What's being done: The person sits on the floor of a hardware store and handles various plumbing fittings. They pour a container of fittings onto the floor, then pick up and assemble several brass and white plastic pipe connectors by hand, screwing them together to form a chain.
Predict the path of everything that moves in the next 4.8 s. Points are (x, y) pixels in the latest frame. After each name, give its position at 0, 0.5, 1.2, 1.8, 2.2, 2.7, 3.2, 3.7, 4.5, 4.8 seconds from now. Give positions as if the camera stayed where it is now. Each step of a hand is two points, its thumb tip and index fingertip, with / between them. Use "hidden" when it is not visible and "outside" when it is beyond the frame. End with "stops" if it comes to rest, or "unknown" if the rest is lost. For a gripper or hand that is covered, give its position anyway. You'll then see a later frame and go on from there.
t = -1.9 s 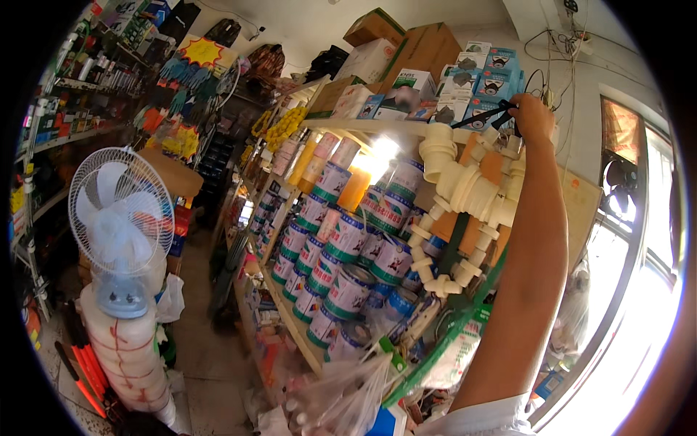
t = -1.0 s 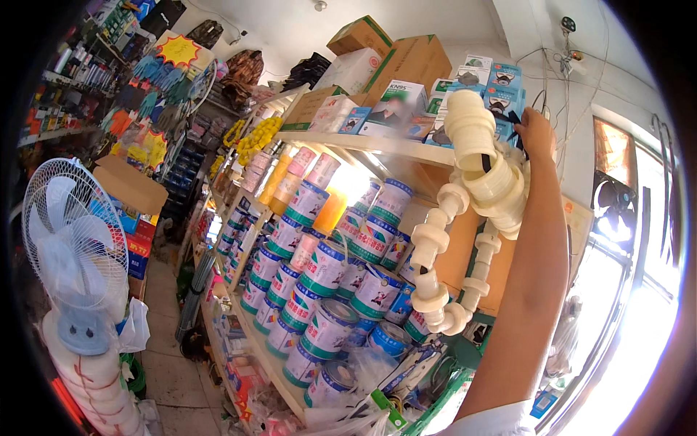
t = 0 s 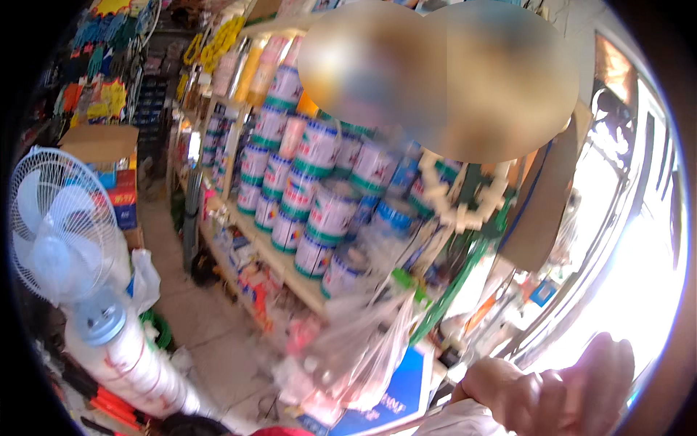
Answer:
left hand: (216, 388)/(214, 386) outside outside outside outside outside outside outside outside outside

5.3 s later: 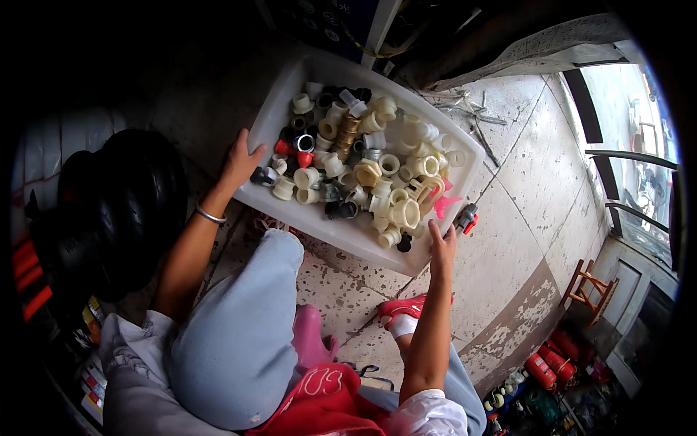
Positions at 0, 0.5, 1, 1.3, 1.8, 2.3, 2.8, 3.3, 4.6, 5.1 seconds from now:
white plastic tub: (357, 161) (401, 257) (376, 279) (344, 275) (344, 266) (348, 265) (361, 262) (367, 276) (401, 319) (508, 321)
cream plastic oval piece: (429, 196) (484, 280) (457, 298) (426, 260) hidden hidden hidden hidden hidden hidden
long chain of brass fittings: (347, 135) (403, 232) (381, 255) (339, 246) (335, 237) (339, 236) (343, 215) (327, 136) stops
left hand: (264, 146)/(247, 130) (319, 227)/(307, 224) (299, 259)/(286, 253) (255, 258)/(255, 265) (249, 248)/(258, 255) (271, 219)/(270, 226) (274, 218)/(263, 238) (278, 229)/(266, 243) (319, 283)/(311, 298) (309, 256)/(305, 249)
right hand: (434, 221)/(439, 219) (492, 315)/(492, 310) (468, 327)/(463, 329) (448, 301)/(449, 308) (454, 289)/(452, 296) (460, 284)/(459, 292) (488, 246)/(492, 249) (496, 243)/(501, 243) (529, 317)/(535, 310) (565, 389)/(570, 377)

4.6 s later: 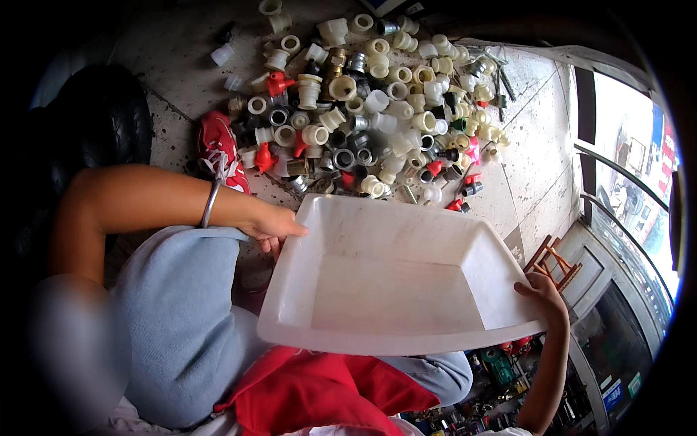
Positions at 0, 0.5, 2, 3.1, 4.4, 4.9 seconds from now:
white plastic tub: (397, 278) (485, 278) (540, 265) (508, 281) (465, 258) (465, 258)
cream plastic threaded connector: hidden (328, 286) (328, 286) hidden (292, 225) (308, 209)
left hand: (310, 234)/(299, 250) (309, 207)/(299, 197) (290, 329)/(291, 317) (316, 295)/(316, 291) (305, 212)/(297, 215) (317, 199)/(318, 194)
right hand: (517, 290)/(520, 283) (534, 361)/(538, 350) (523, 318)/(529, 316) (463, 343)/(468, 342) (360, 243)/(357, 222) (341, 226)/(350, 222)

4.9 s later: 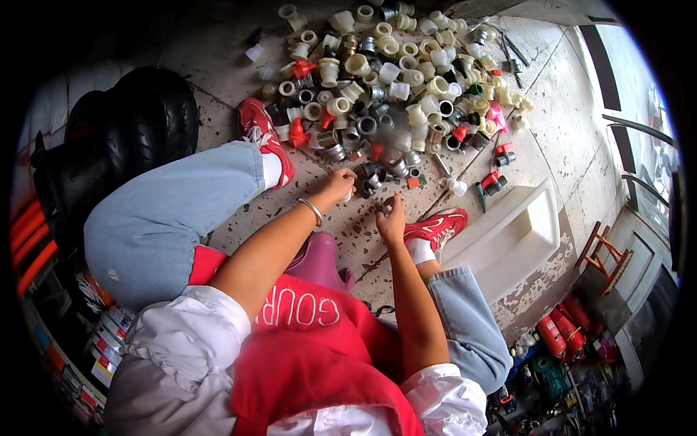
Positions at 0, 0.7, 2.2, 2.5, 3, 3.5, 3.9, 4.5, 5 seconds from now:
cream plastic threaded connector: (346, 193) hidden (379, 176) (415, 185) (511, 234) hidden hidden hidden hidden
left hand: (353, 181)/(355, 177) (359, 175)/(356, 173) (373, 158)/(378, 162) (371, 160)/(371, 163) (372, 164)/(369, 166) (384, 156)/(394, 167) (397, 181)/(396, 189) (387, 187)/(393, 195) (333, 204)/(339, 198)
right hand: (379, 207)/(388, 203) (414, 176)/(422, 171) (381, 182)/(387, 167) (409, 178)/(416, 176) (519, 237)/(512, 223) (399, 161)/(396, 164) (471, 168)/(485, 161) (400, 208)/(408, 189) (486, 217)/(490, 200)

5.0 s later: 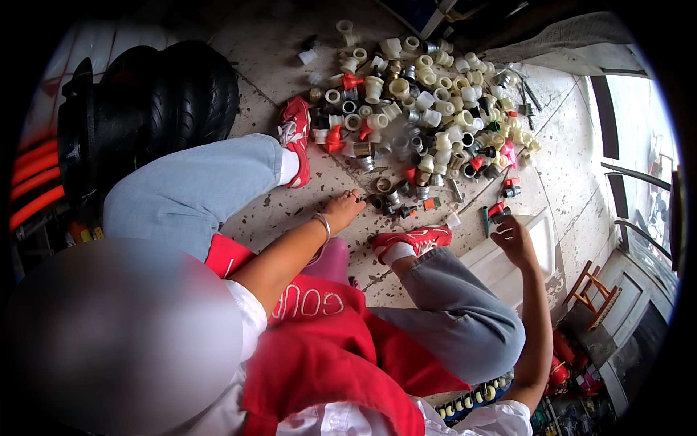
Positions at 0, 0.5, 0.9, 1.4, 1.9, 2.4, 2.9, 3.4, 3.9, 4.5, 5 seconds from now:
brass hex fitting: hidden hidden (425, 185) (423, 182) (427, 195) (396, 208) (434, 184) (434, 191) (426, 187) (428, 193) (439, 208)
dull brass threaded coupling: hidden (318, 92) (318, 92) (318, 92) (318, 92) (313, 94) (421, 166) (422, 164) (413, 166) (417, 173) (433, 189)
silver metal fitting: hidden (420, 179) (435, 197) (432, 196) (428, 194) stops
left hand: (350, 213)/(356, 207) (324, 169)/(331, 156) (345, 156)/(359, 140) (352, 179)/(358, 167) (351, 178)/(356, 172) (312, 105)/(310, 88) (404, 166)/(402, 164) (405, 183)/(409, 162) (400, 190)/(408, 165) (406, 189)/(410, 169) (384, 68)/(392, 62)
right hand: (492, 236)/(497, 222) (418, 201)/(423, 185) (431, 205)/(440, 193) (421, 186)/(432, 182) (431, 199)/(431, 191) (403, 209)/(396, 197) (436, 192)/(439, 169) (428, 198)/(431, 176) (435, 188)/(429, 167) (430, 193)/(426, 174) (461, 201)/(427, 195)

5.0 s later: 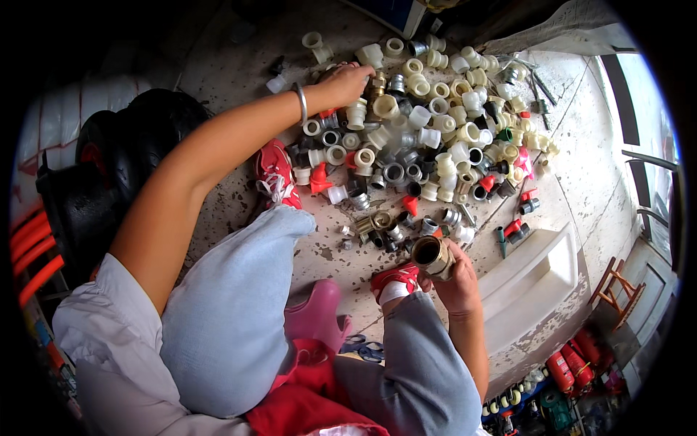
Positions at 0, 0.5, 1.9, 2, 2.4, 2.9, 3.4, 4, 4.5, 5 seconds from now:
long chain of brass fittings: (377, 86) (382, 86) (387, 209) (387, 215) (381, 241) (375, 246) (379, 237) (375, 246) (376, 240) (372, 229)
brass hex fitting: (440, 264) (431, 258) (459, 239) (461, 238) (457, 253) (444, 261) (446, 257) (440, 264) (435, 260) (435, 246)
dull brass threaded coupling: (428, 253) (418, 246) (439, 232) (441, 232) (433, 247) (423, 255) (427, 249) (422, 258) (416, 252) (415, 241)
left hand: (366, 84)/(375, 74) (387, 95)/(384, 75) (406, 182)/(419, 213) (406, 191)/(416, 222) (401, 249)/(396, 247) (399, 258)/(387, 252) (398, 257)/(397, 233) (385, 267)/(397, 236) (381, 261)/(398, 230) (384, 251)/(388, 222)
right hand: (464, 261)/(426, 247) (452, 256)/(418, 247) (445, 252)/(458, 221) (444, 254)/(459, 222) (436, 268)/(450, 236) (419, 277)/(432, 242) (424, 270)/(431, 236) (427, 266)/(419, 255) (425, 254)/(426, 239) (432, 263)/(439, 234)

